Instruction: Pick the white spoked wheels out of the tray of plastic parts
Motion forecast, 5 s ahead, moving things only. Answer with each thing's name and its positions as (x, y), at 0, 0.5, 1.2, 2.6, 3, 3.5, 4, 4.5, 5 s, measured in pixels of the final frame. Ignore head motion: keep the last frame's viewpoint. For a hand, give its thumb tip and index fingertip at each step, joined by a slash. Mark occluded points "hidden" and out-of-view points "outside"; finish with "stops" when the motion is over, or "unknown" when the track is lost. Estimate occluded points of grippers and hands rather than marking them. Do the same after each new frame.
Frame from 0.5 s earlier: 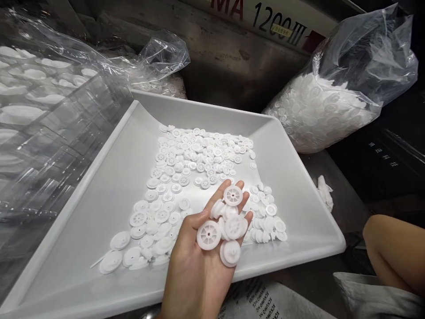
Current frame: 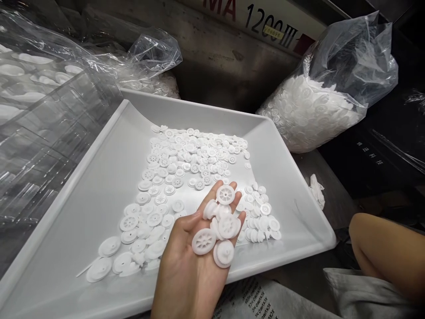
handful of white spoked plastic wheels: (220, 227) (220, 227) (222, 226) (212, 223) stops
left hand: (206, 205)/(222, 185) (214, 207)/(222, 183) (221, 203)/(223, 181) (197, 200)/(211, 183) (199, 203)/(214, 188) (197, 202)/(209, 182) (197, 204)/(206, 186) (196, 206)/(206, 190) (201, 207)/(211, 182)

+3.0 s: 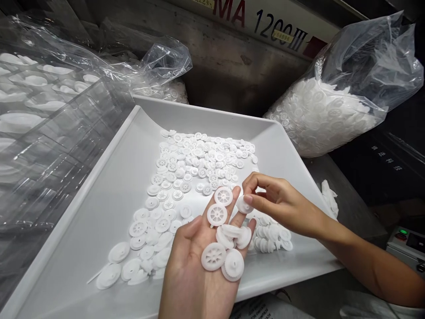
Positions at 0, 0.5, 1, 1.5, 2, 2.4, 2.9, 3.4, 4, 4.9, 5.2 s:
left hand: (212, 213)/(225, 195) (209, 211)/(219, 189) (209, 213)/(216, 193) (207, 215)/(216, 197) (213, 216)/(222, 189) (209, 201)/(221, 179) (209, 211)/(219, 186) (208, 224)/(209, 194) (213, 234)/(206, 199) (212, 215)/(221, 191) (219, 216)/(223, 210)
right hand: (243, 198)/(247, 203) (251, 217)/(246, 214) (254, 214)/(250, 182) (271, 231)/(298, 246) (249, 245)/(247, 236) (250, 238)/(255, 246) (249, 241)/(245, 239) (248, 221)/(255, 218) (246, 209)/(251, 214) (238, 243)/(230, 234) (242, 240)/(228, 238)

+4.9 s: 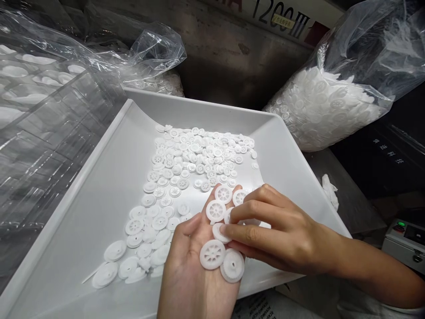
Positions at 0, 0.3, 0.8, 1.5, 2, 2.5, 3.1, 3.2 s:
left hand: (208, 213)/(217, 188) (216, 214)/(219, 208) (214, 211)/(228, 185) (212, 213)/(228, 186) (206, 212)/(226, 183) (200, 200)/(220, 177) (208, 214)/(224, 189) (206, 212)/(224, 188)
right hand: (235, 241)/(226, 232) (239, 240)/(224, 236) (243, 251)/(222, 241) (236, 309)/(226, 269) (245, 300)/(231, 286) (250, 301)/(227, 284) (245, 306)/(223, 285) (246, 305)/(222, 283)

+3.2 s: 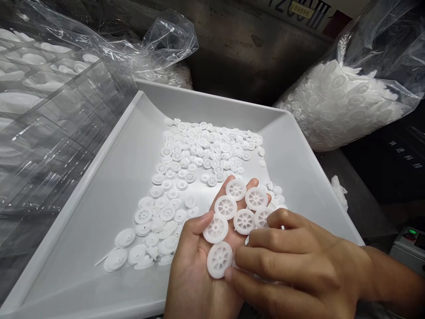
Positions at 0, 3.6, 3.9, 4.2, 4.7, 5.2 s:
handful of white spoked plastic wheels: (234, 224) (227, 221) (226, 220) (248, 217) (243, 229) (251, 234)
left hand: (216, 205)/(233, 182) (197, 200)/(219, 175) (196, 202)/(216, 180) (218, 222)/(215, 168) unknown
right hand: (258, 298)/(231, 275) (279, 228)/(267, 203) (285, 211)/(276, 176) (313, 215)/(280, 154) (279, 192)/(256, 159) (295, 203)/(262, 160)

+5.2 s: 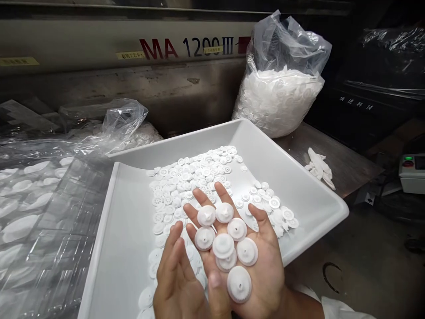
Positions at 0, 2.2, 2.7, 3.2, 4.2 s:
handful of white spoked plastic wheels: (226, 246) (235, 236) (234, 242) (231, 256) (239, 248)
right hand: (253, 205)/(218, 185) (255, 209)/(230, 189) (253, 210)/(231, 200) (237, 222)/(234, 223) (239, 209)/(241, 216)

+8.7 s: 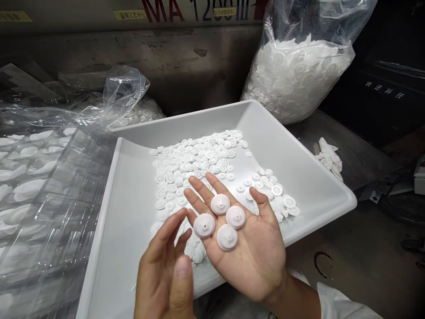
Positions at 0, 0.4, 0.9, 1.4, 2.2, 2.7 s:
handful of white spoked plastic wheels: (221, 222) (224, 218) (224, 215) (182, 256) (195, 257) (198, 258)
left hand: (217, 237)/(193, 207) (218, 243)/(216, 227) (214, 248)/(218, 227) (175, 230)/(192, 200) (184, 230)/(198, 195) (173, 236)/(190, 198)
right hand: (251, 186)/(208, 174) (249, 187)/(213, 173) (250, 188)/(214, 170) (164, 268)/(154, 225) (198, 260)/(184, 235) (197, 279)/(188, 267)

